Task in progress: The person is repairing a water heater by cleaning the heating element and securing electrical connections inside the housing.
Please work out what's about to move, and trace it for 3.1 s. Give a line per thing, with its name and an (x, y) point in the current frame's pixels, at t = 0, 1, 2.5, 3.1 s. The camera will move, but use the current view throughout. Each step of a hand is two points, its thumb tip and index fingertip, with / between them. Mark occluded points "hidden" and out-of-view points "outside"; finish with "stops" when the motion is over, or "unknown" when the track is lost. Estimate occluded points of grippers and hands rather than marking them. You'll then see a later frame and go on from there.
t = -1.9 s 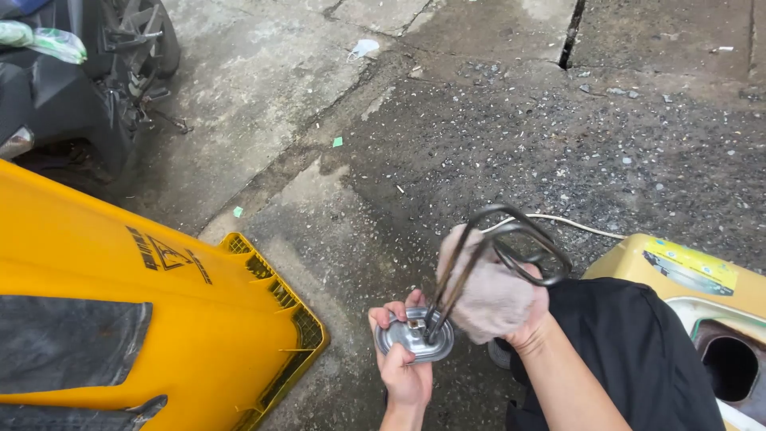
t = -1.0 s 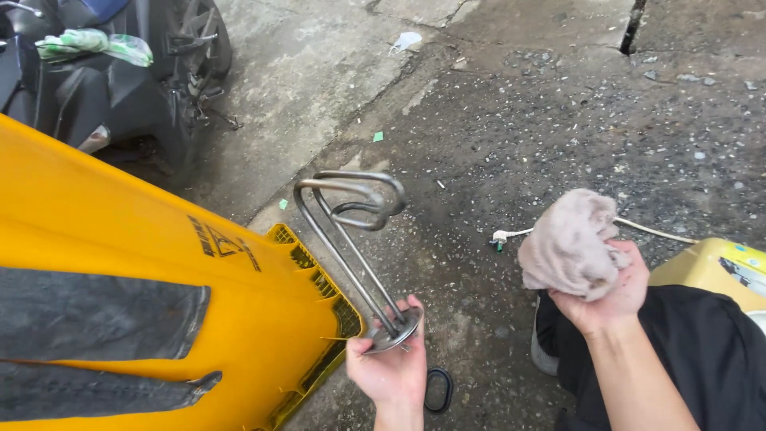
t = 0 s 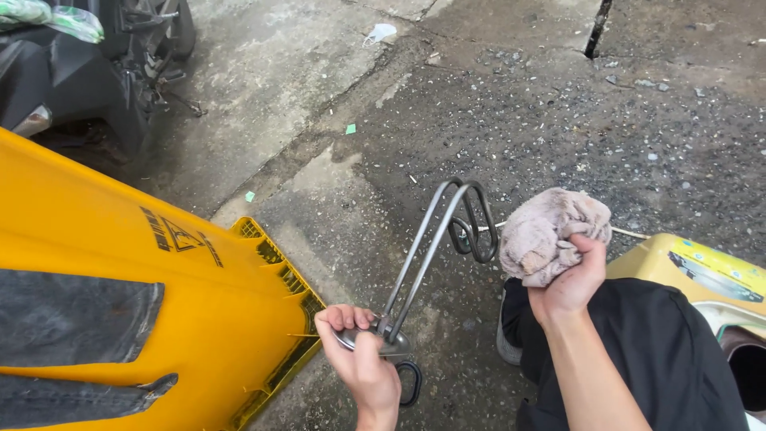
metal heating element with oval flange: (425, 263) (408, 285) (421, 279) (396, 292)
pinkish-grey cleaning rag: (553, 233) (463, 273) (492, 255) (481, 266)
left hand: (372, 339)/(349, 324) (376, 313)/(359, 306) (398, 361)/(370, 355) (340, 299)/(349, 283)
right hand: (580, 239)/(569, 212) (460, 292)/(454, 279) (501, 246)/(482, 229) (464, 262)/(465, 258)

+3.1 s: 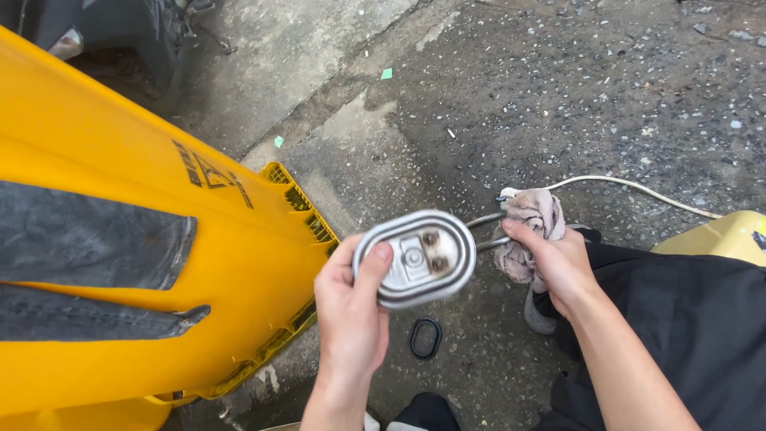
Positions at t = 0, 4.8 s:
left hand: (382, 251)/(391, 236) (535, 314)/(523, 300)

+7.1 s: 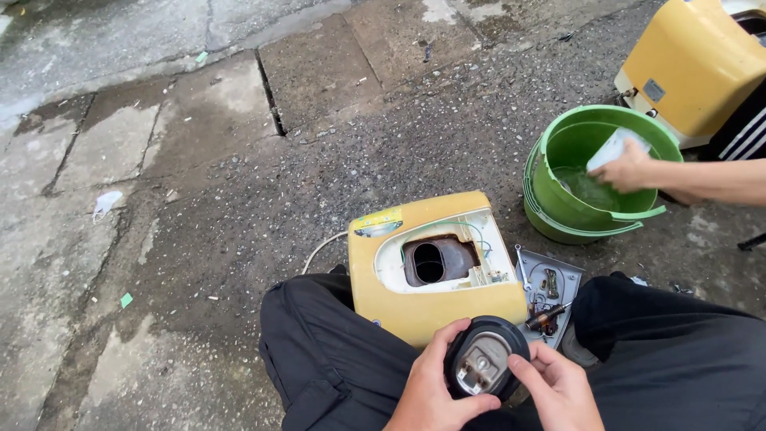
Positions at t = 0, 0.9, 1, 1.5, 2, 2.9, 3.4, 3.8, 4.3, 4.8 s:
metal heating element with oval flange: (483, 362) (493, 372) (494, 371) (490, 366) (495, 362) (506, 342) (508, 346) (505, 349) (506, 374) (442, 263)
black oval rubber gasket: (486, 358) (489, 373) (489, 371) (487, 360) (491, 357) (502, 332) (504, 336) (500, 339) (501, 361) (419, 252)
left hand: (490, 404)/(468, 325) (455, 365)/(468, 359) (456, 360)/(467, 357) (448, 344)/(464, 351) (471, 366)/(470, 359) (480, 359)/(483, 358) (482, 367)/(481, 365) (481, 369)/(483, 356) (471, 383)/(471, 380) (407, 247)/(418, 254)
right hand: (518, 362)/(508, 361) (531, 353)/(514, 357) (532, 353)/(517, 354) (520, 345)/(508, 358) (525, 344)/(515, 350) (518, 360)/(510, 340) (526, 369)/(517, 343) (515, 397)/(512, 358) (541, 396)/(519, 352) (485, 254)/(466, 248)

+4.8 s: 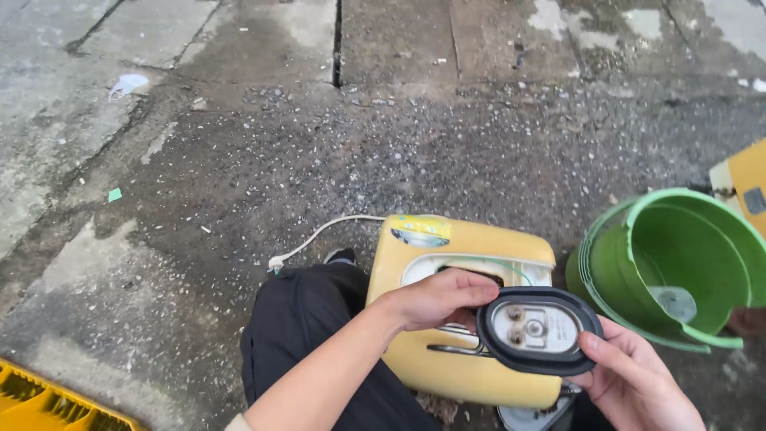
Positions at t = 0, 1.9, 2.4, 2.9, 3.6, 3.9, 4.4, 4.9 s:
metal heating element with oval flange: (527, 330) hidden (483, 317) (487, 291) (473, 281) (466, 282) stops
black oval rubber gasket: (539, 330) hidden (485, 316) (489, 291) (476, 282) (468, 282) (466, 283) (461, 275)
left hand: (492, 295)/(501, 308) (421, 236)/(419, 252) (414, 309)/(418, 313) (444, 320)/(453, 300) (437, 314)/(451, 281) (438, 311)/(442, 298) (431, 286)/(428, 293) (442, 288)/(439, 292)

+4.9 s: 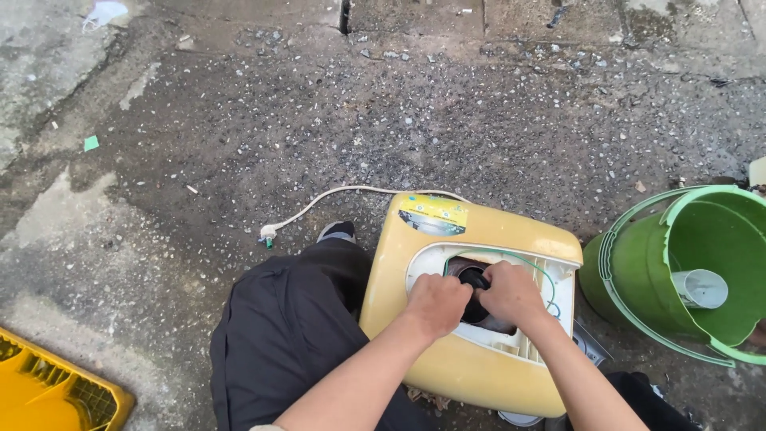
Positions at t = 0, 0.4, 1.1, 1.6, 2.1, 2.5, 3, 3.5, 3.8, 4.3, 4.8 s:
left hand: (453, 297)/(449, 300) (459, 298)/(459, 306) (456, 304)/(459, 304) (455, 304)/(460, 309) (463, 283)/(454, 288) (470, 284)/(454, 285) (468, 282)/(453, 285) (468, 281)/(456, 284) (459, 300)/(454, 291) (457, 292)/(452, 295) (457, 296)/(450, 297)
right hand: (483, 288)/(490, 297) (484, 285)/(484, 294) (482, 288)/(483, 254) (487, 292)/(488, 256) (486, 284)/(498, 258) (484, 299)/(496, 272) (470, 306)/(476, 301) (470, 303)/(477, 308) (469, 304)/(474, 303) (471, 306)/(474, 302) (614, 427)/(622, 406)

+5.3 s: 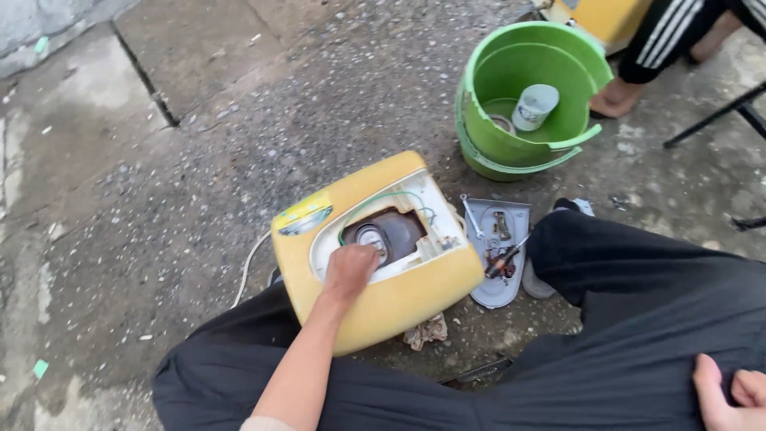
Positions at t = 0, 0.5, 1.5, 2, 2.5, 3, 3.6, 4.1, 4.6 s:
metal heating element with oval flange: (371, 243) (374, 243) (374, 239) (380, 240) (384, 235) (378, 246) (385, 250) stops
black oval rubber gasket: (372, 241) (376, 241) (375, 238) (380, 238) (384, 234) (379, 245) (385, 249) stops
small metal clamp bracket: (500, 225) (500, 225) (500, 225) (509, 220) (520, 226) (540, 205) (415, 235) (399, 217) (399, 222)
left hand: (375, 257)/(368, 260) (376, 255)/(368, 260) (377, 254)/(368, 260) (382, 253)/(376, 258) (384, 251)/(383, 252) (376, 260)/(376, 263) (388, 267)/(389, 277) (386, 269)/(384, 273) (387, 266)/(386, 269)
right hand: (706, 363)/(744, 416) (722, 284)/(739, 335) (649, 259)/(676, 290) (509, 229)/(517, 228) (521, 236)/(532, 235) (552, 219)/(557, 208) (436, 238)/(426, 228) (416, 217)/(409, 203) (415, 220)/(406, 207)

